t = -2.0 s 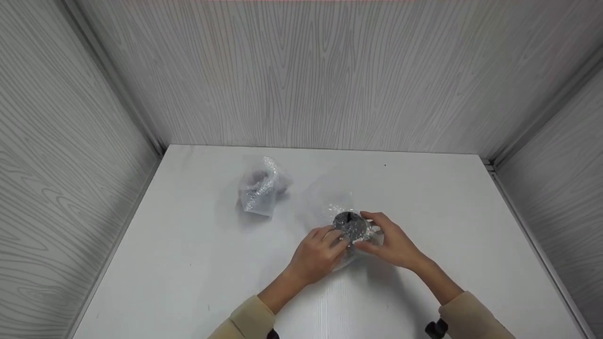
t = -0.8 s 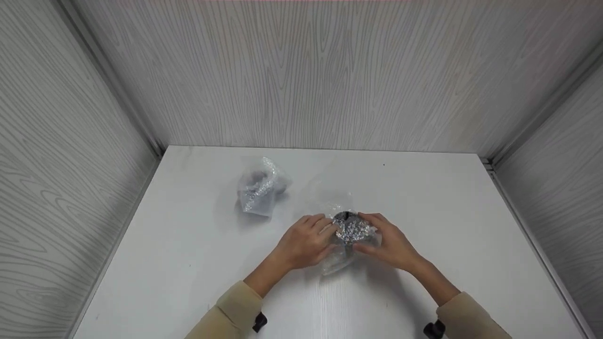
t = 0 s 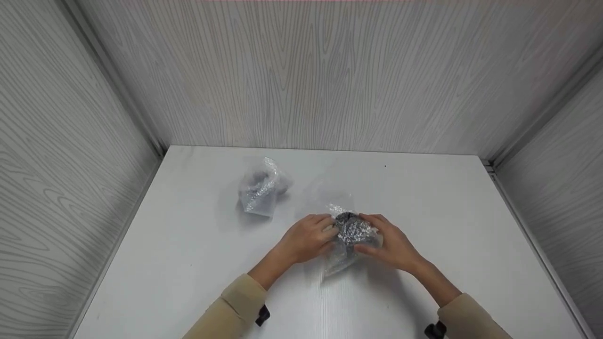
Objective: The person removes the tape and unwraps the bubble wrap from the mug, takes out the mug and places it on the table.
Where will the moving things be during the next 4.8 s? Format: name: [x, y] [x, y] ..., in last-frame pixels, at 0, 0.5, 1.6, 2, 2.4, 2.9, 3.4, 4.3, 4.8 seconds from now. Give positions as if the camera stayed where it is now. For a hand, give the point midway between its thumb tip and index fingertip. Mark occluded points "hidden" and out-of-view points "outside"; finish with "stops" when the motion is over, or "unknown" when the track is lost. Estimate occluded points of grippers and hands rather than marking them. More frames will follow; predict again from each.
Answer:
right hand: [352, 225] [352, 226] [355, 230] [356, 233] [360, 235] [367, 240] [374, 250] [376, 270] [378, 282]

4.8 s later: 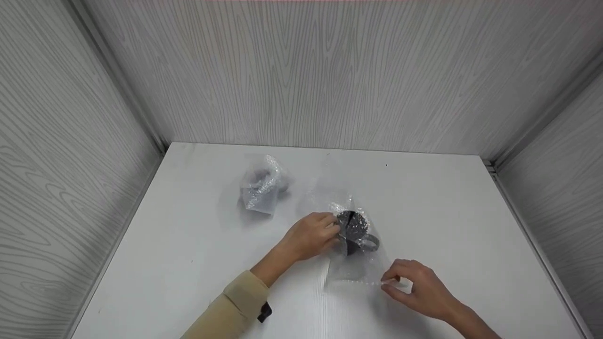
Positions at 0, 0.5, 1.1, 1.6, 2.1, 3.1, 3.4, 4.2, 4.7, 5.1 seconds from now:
clear bubble wrap sheet: [351, 238] [351, 239] [353, 240] [355, 241] [359, 243] [361, 244] [362, 244] [364, 243] stops
right hand: [378, 281] [376, 290] [379, 300] [376, 293] [380, 268] [403, 213] [408, 212] [416, 215] [417, 219] [420, 221]

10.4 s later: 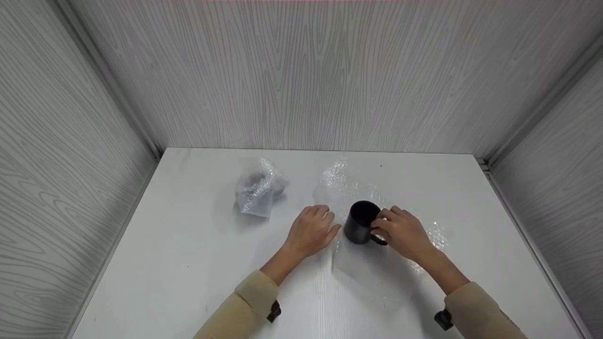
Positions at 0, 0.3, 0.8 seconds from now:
left hand: [331, 217] [323, 216] [310, 216]

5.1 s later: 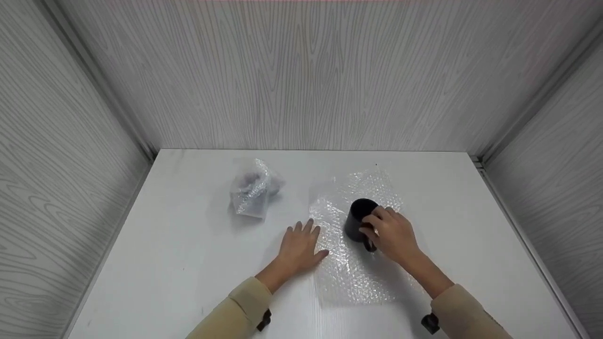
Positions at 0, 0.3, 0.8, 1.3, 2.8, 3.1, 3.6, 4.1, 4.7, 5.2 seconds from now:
black mug: [361, 220] [360, 221] [360, 221] [360, 220] [389, 208] [405, 202] [433, 201] [454, 201] [460, 204] [463, 204]
right hand: [359, 221] [358, 214] [354, 206] [354, 207] [385, 197] [402, 191] [429, 189] [449, 189] [455, 190] [461, 190]

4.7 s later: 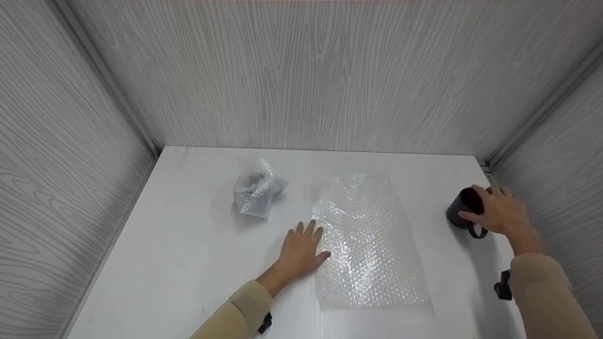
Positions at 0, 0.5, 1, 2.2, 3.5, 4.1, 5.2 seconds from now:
left hand: [321, 235] [321, 236] [321, 236] [321, 235] [321, 235] [321, 236] [274, 188]
right hand: [462, 195] [468, 194] [468, 193] [408, 195] [365, 250] unknown

